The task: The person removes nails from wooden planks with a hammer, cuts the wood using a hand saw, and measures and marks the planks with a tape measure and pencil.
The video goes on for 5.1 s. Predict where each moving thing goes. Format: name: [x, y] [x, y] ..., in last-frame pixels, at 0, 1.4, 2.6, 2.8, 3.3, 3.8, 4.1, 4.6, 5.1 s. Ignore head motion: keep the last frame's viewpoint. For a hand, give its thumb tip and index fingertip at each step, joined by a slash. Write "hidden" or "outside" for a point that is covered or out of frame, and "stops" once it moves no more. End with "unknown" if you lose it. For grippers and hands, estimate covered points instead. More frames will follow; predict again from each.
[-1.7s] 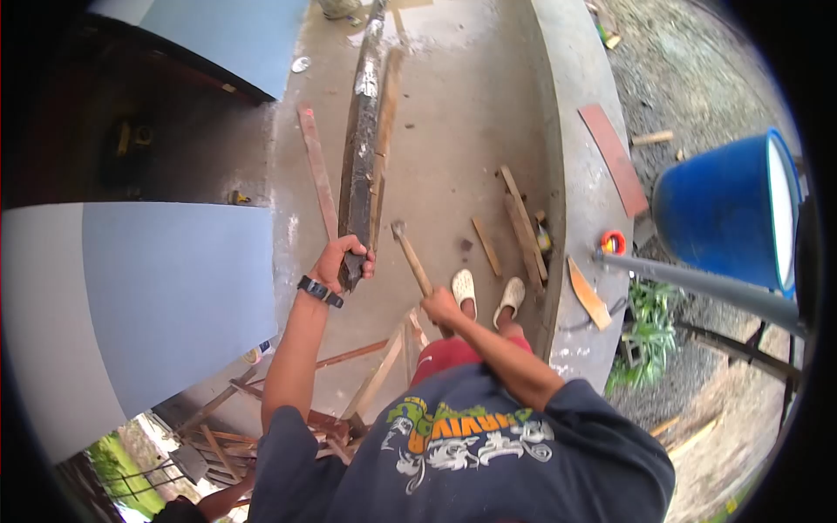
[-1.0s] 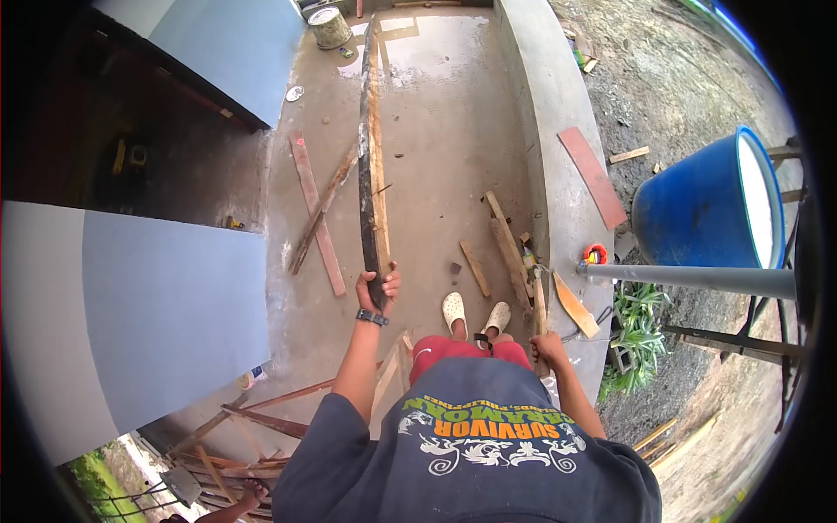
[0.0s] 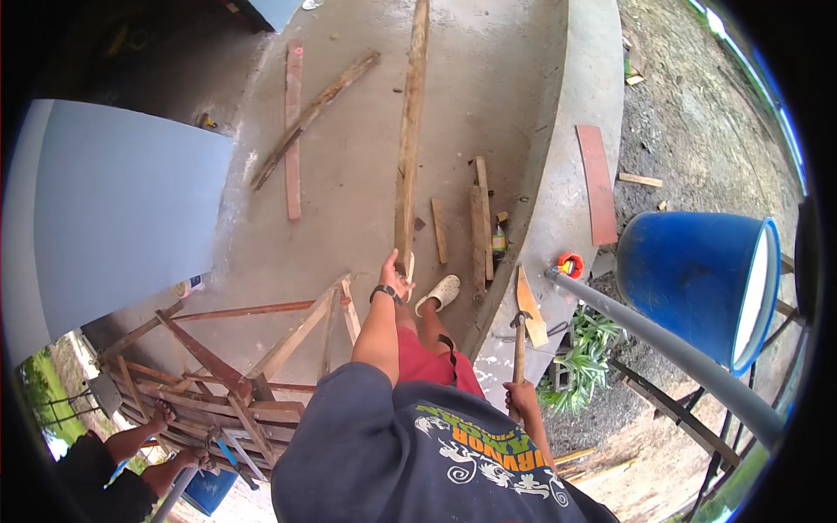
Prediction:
claw hammer with wooden handle: [519, 360] [334, 147] [343, 51] [383, 52] [446, 56] [431, 61] [453, 76] [470, 76] [451, 87]
long wooden beam: [413, 92] [404, 62] stops
weathered medium plank with dark edge: [310, 115] [291, 96] outside [372, 0] [393, 36] [389, 43] [387, 47] [382, 46] [379, 41]
left hand: [392, 248]/[402, 252] [266, 168]/[257, 164] [257, 61]/[255, 56] [284, 41]/[285, 32] [301, 19]/[310, 9] [304, 12]/[315, 3] [304, 11]/[315, 2] [305, 6]/outside outside
right hand: [505, 384]/[509, 387] [320, 156]/[324, 158] [321, 54]/[324, 60] [368, 49]/[370, 58] [436, 50]/[430, 59] [419, 55]/[415, 66] [435, 60]/[432, 69] [451, 58]/[448, 64] [435, 71]/[428, 76]

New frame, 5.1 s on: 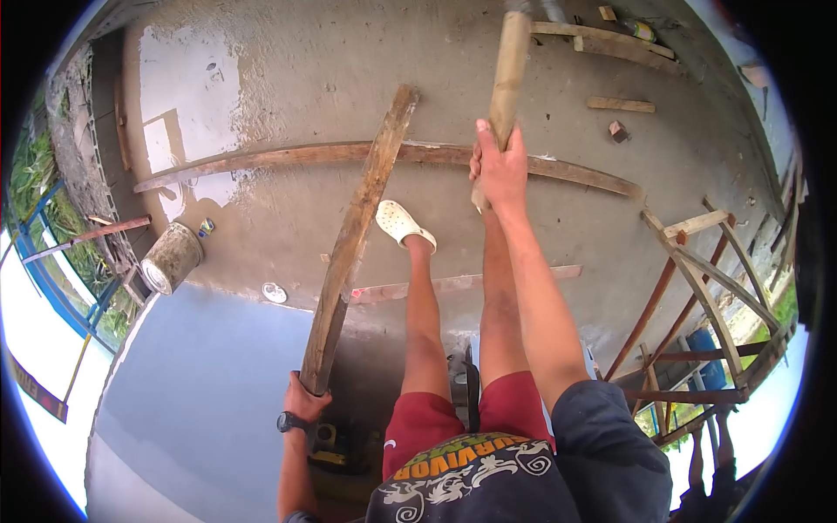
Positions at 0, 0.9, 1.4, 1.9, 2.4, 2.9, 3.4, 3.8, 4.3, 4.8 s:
claw hammer with wooden handle: [505, 98] [374, 399] hidden [313, 423] [362, 373] [453, 365] [531, 342] [619, 325] [647, 294] [576, 255]
weathered medium plank with dark edge: [356, 229] [309, 335] [312, 269] [310, 275] [310, 276] [343, 289] [603, 238] [726, 237] hidden hidden
left hand: [328, 392]/[301, 376] [300, 422]/[288, 418] [325, 380]/[293, 371] [322, 380]/[296, 371] [321, 389]/[296, 372] [311, 421]/[273, 396] [497, 380]/[454, 319] [605, 468]/[574, 402] unknown
right hand: [467, 136]/[474, 147] [386, 437]/[398, 409] outside [320, 464]/[336, 443] [363, 406]/[377, 399] [437, 377]/[439, 378] [515, 357]/[514, 359] [608, 338]/[598, 340] [635, 299]/[626, 306] [561, 258]/[546, 270]

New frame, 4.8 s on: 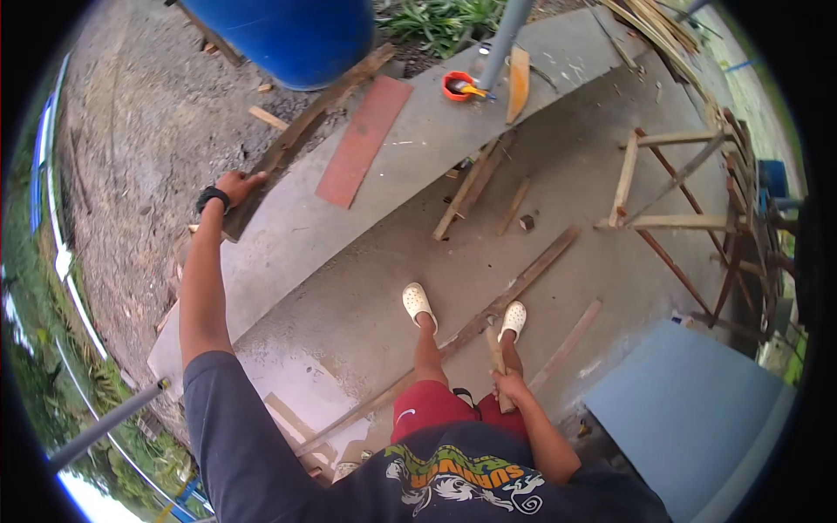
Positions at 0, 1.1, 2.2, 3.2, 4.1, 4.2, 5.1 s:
claw hammer with wooden handle: [498, 362] [538, 359] [503, 361] [503, 369] [509, 362] [514, 360] [588, 346]
long wooden beam: [451, 346] [451, 346] [463, 323] [462, 309] stops
left hand: [257, 183]/[242, 189] [453, 383]/[444, 381] [437, 348]/[431, 342] [460, 350]/[453, 343] [470, 362]/[464, 359] [472, 365]/[466, 362] [470, 332]/[458, 326]
right hand: [489, 371]/[493, 376] [533, 359]/[534, 367] [503, 365]/[499, 374] [503, 371]/[500, 379] [504, 379]/[506, 380] [507, 382]/[510, 380] [579, 359]/[578, 361]

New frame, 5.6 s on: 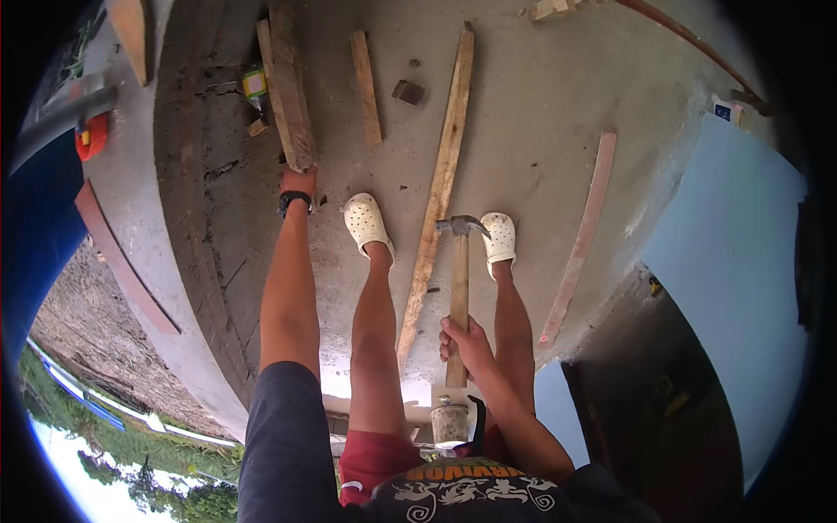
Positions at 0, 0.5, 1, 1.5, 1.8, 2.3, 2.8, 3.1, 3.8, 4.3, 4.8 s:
claw hammer with wooden handle: [459, 298] [441, 284] [504, 280] [490, 282] [509, 287] [566, 208] [491, 127] [458, 99] [456, 98] [458, 88] [462, 88]
short wide pinkish-brown plank: [293, 85] [288, 78] [412, 123] [465, 158] [461, 157] [463, 156] [427, 146] [423, 145] stops
left hand: [315, 168]/[287, 169] [316, 142]/[284, 134] [355, 223]/[332, 192] [383, 172]/[389, 148] [390, 167]/[401, 143] [405, 164]/[412, 143] [395, 158]/[408, 135] stops
right hand: [445, 325]/[447, 328] [428, 304]/[429, 312] [478, 300]/[477, 301] [490, 304]/[489, 292] [533, 299]/[512, 286] [544, 220]/[567, 199] unknown

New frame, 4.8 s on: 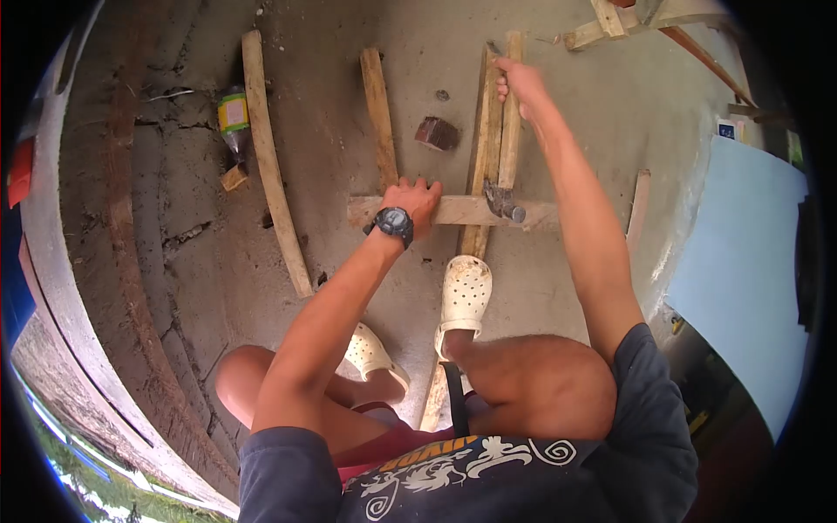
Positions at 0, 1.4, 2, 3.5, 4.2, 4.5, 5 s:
claw hammer with wooden handle: [510, 128] [523, 129] [525, 126] [520, 128] [524, 129] [525, 132] [528, 137]
left hand: [420, 216]/[430, 192] [426, 219]/[427, 194] [525, 177]/[501, 163] [520, 179]/[504, 177] [516, 173]/[502, 168] [518, 182]/[502, 177] [513, 192]/[501, 184]
right hand: [494, 60]/[496, 68] [518, 63]/[523, 68] [501, 114]/[508, 126] [509, 87]/[513, 104] [513, 87]/[514, 102] [516, 95]/[516, 109] [518, 99]/[519, 110]

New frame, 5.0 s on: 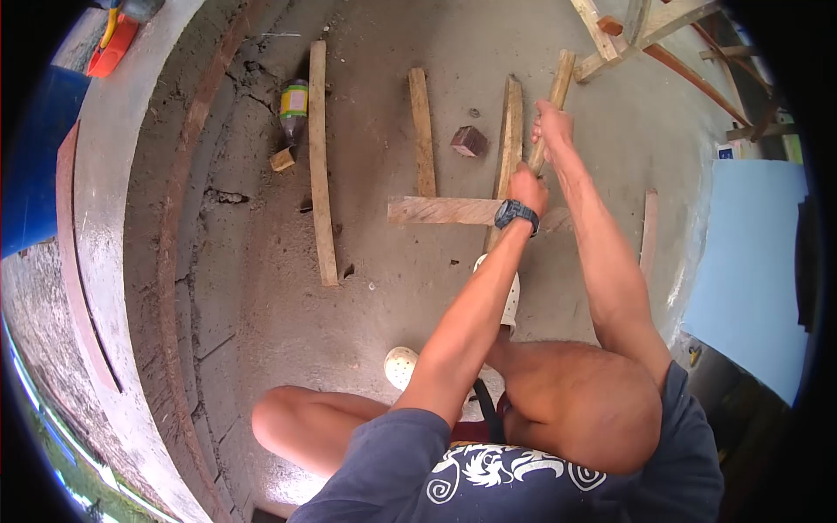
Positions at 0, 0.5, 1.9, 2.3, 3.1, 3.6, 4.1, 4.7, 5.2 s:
claw hammer with wooden handle: [547, 133] [558, 141] [553, 146] [553, 150] [562, 164] [589, 279] outside outside outside
short wide pinkish-brown plank: [480, 212] [480, 212] [480, 212] [480, 212] [480, 212] [480, 212] [480, 212] [503, 207] [520, 226]
left hand: [537, 183]/[526, 178] [540, 188]/[529, 183] [551, 187]/[532, 180] [548, 186]/[532, 187] [548, 202]/[535, 196] [515, 273]/[507, 247] [395, 312]/[400, 317] [438, 230]/[455, 166] [470, 285]/[481, 238]
right hand: [537, 102]/[538, 112] [548, 111]/[551, 124] [555, 80]/[558, 91] [560, 90]/[564, 103] [588, 78]/[588, 94] [666, 288]/[674, 286] unknown

